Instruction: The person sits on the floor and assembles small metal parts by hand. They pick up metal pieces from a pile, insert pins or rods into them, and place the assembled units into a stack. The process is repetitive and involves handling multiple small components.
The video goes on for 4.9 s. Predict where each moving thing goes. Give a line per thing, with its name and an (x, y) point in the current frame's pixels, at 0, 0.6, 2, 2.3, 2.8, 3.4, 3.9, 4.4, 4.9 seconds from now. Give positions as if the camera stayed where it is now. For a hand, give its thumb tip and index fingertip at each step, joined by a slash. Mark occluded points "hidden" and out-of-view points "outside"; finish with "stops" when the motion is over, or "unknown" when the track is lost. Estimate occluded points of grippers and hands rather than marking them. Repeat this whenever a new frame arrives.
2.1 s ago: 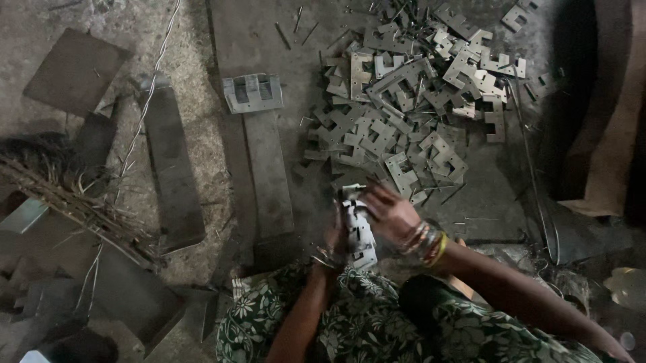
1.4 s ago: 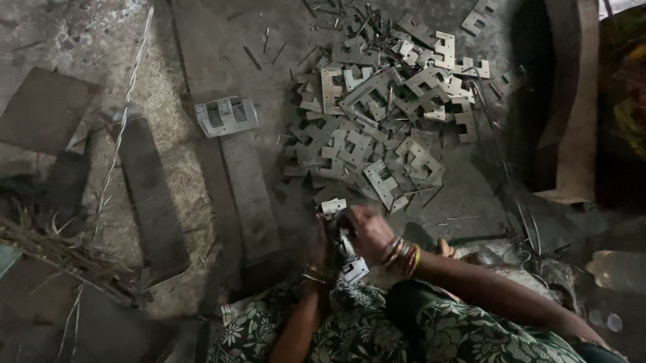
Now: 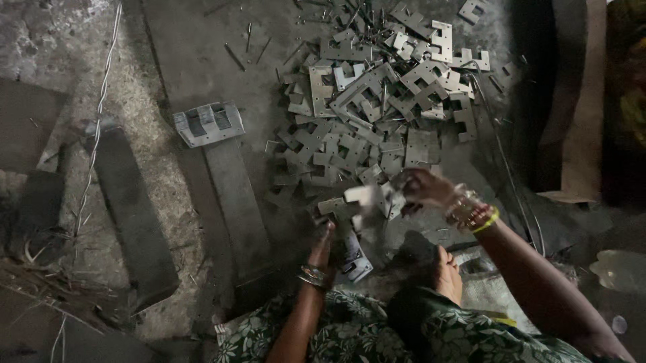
stack of E-shaped metal plates: (345, 238) (339, 235) (326, 217) (321, 216) (321, 209) (334, 215) (329, 214) stops
E-shaped metal plate: (396, 192) (381, 187) hidden hidden hidden hidden hidden hidden hidden
left hand: (322, 223)/(338, 210) (316, 222)/(324, 215) (312, 210)/(320, 202) (301, 208)/(314, 196) (303, 211)/(314, 190) (315, 199)/(329, 192) (309, 208)/(318, 186) (294, 200)/(313, 186) (300, 196)/(317, 184)
right hand: (399, 188)/(399, 165) (398, 173)/(404, 154) (389, 175)/(384, 159) (405, 158)/(407, 144) (395, 160)/(404, 139) (415, 183)/(411, 162) (418, 216)/(407, 206) (452, 182)/(445, 171) (345, 192)/(337, 178)

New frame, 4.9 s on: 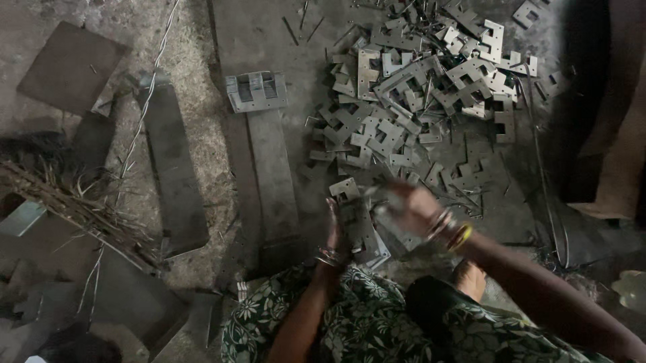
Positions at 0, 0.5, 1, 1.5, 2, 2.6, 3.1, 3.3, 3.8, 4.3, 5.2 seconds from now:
stack of E-shaped metal plates: (357, 222) (361, 229) (356, 227) (347, 218) (353, 216) (354, 213) (353, 211) (358, 212) (366, 214) (362, 211) (362, 208)
E-shaped metal plate: hidden hidden hidden hidden hidden hidden hidden hidden hidden (484, 147) (457, 177)
left hand: (335, 207)/(349, 194) (344, 203)/(366, 202) (349, 207)/(371, 209) (348, 221)/(334, 195) (335, 206)/(355, 208) (343, 207)/(353, 194) (346, 207)/(350, 203) (346, 210)/(355, 200) (358, 206)/(361, 200) (354, 206)/(365, 200) (350, 196)/(353, 191)
right hand: (383, 208)/(376, 193) (366, 234)/(353, 217) (374, 230)/(361, 218) (373, 250)/(366, 231) (382, 224)/(385, 194) (469, 182)/(461, 156) (476, 181)/(471, 146) (483, 160)/(491, 151) (470, 161)/(467, 153) (474, 166)/(501, 152) (457, 203)/(450, 187)

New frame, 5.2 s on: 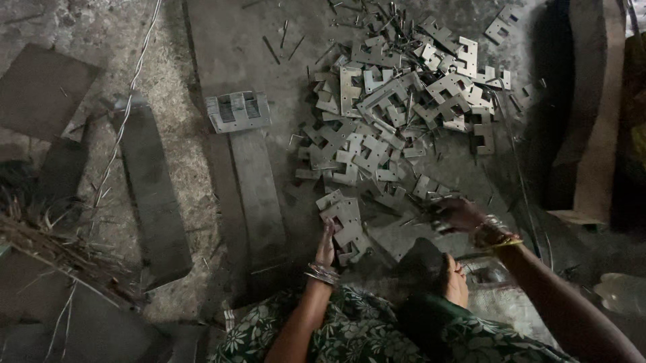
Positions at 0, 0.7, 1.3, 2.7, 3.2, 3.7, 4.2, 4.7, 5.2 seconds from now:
stack of E-shaped metal plates: (344, 226) (344, 228) (338, 225) (332, 226) (330, 232) (344, 232) (383, 241) (361, 236) (380, 235)
left hand: (331, 216)/(334, 209) (320, 219)/(325, 208) (319, 228)/(317, 203) (320, 218)/(319, 208) (316, 224)/(321, 221) (342, 229)/(350, 225) (374, 246)/(371, 239) (341, 228)/(334, 218) (355, 227)/(355, 206)
right hand: (434, 216)/(427, 200) (435, 201)/(435, 180) (436, 206)/(431, 185) (451, 199)/(442, 188) (422, 218)/(417, 208) (397, 241)/(388, 231) (388, 261)/(394, 222) (388, 250)/(389, 219) (392, 249)/(402, 215)

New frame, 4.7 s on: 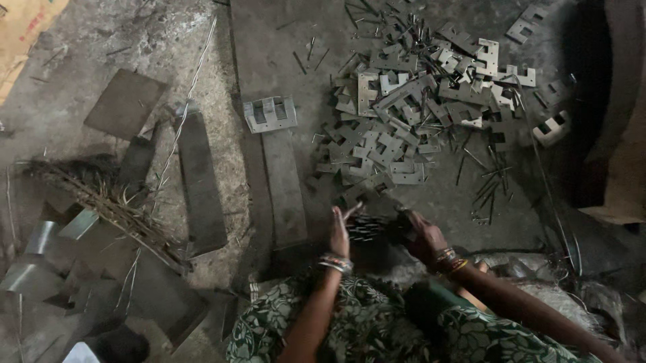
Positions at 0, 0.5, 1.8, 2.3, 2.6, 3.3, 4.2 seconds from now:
stack of E-shaped metal plates: (378, 226) (395, 225) (404, 230) stops
left hand: (357, 217)/(353, 210) (370, 216)/(373, 199) (392, 228)/(390, 222) (392, 225)/(392, 221) stops
right hand: (404, 241)/(404, 210) (407, 238)/(415, 206) (416, 239)/(423, 210) (418, 242)/(422, 212) (417, 244)/(423, 214) (422, 245)/(416, 221) (422, 247)/(418, 220)

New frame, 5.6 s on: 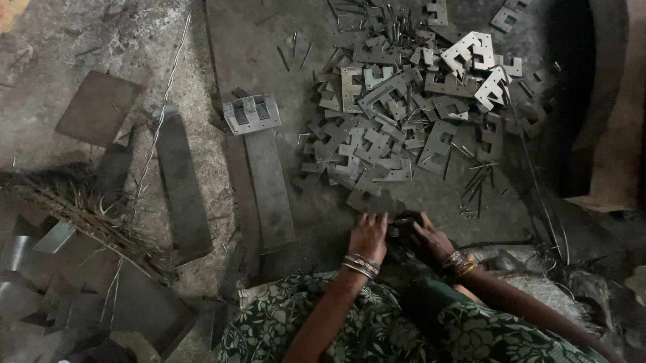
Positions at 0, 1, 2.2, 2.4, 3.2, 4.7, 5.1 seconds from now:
stack of E-shaped metal plates: (400, 230) (396, 227) (260, 130) (256, 113) (253, 121) stops
small bunch of E-shaped metal plates: hidden hidden hidden hidden hidden (326, 185) (354, 189)
left hand: (377, 234)/(383, 211) (390, 237)/(385, 210) (266, 139)/(265, 121) (257, 133)/(259, 100) (317, 169)/(304, 157) (347, 218)/(354, 200) (347, 205)/(349, 200)
right hand: (410, 243)/(406, 219) (408, 237)/(410, 212) (420, 235)/(425, 208) (424, 239)/(430, 213) (352, 147)/(343, 127) (540, 186)/(565, 181) (571, 179)/(590, 175)

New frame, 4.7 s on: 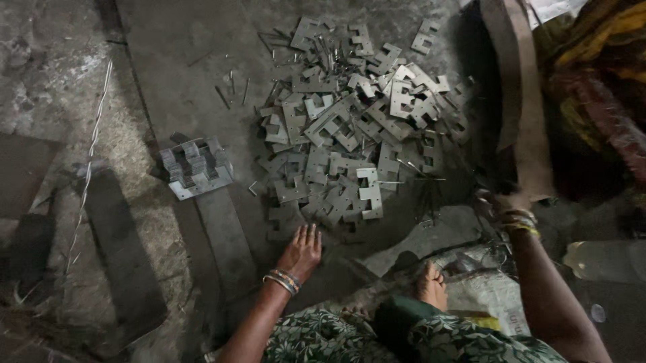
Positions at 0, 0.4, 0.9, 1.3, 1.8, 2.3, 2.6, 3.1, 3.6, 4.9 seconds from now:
small bunch of E-shaped metal plates: (287, 220) (315, 219) (328, 257) (314, 245) (308, 250) (319, 250) (312, 248) (315, 246) (319, 263) (317, 256)
left hand: (313, 249)/(317, 230) (311, 237)/(312, 231) (315, 243)/(308, 242) (311, 248)/(306, 239) (312, 253)/(299, 243) (314, 249)/(304, 234) (314, 251)/(304, 237) (318, 248)/(304, 234) (317, 249)/(309, 235) (307, 245)/(311, 231)
right hand: (480, 189)/(498, 180) (502, 178)/(517, 172) (450, 181)/(451, 173) (373, 227)/(381, 211) (372, 186)/(389, 167) (361, 215)/(355, 191) (348, 215)/(328, 199) (349, 243)/(337, 222) (353, 231)/(336, 211) (378, 212)/(377, 198)

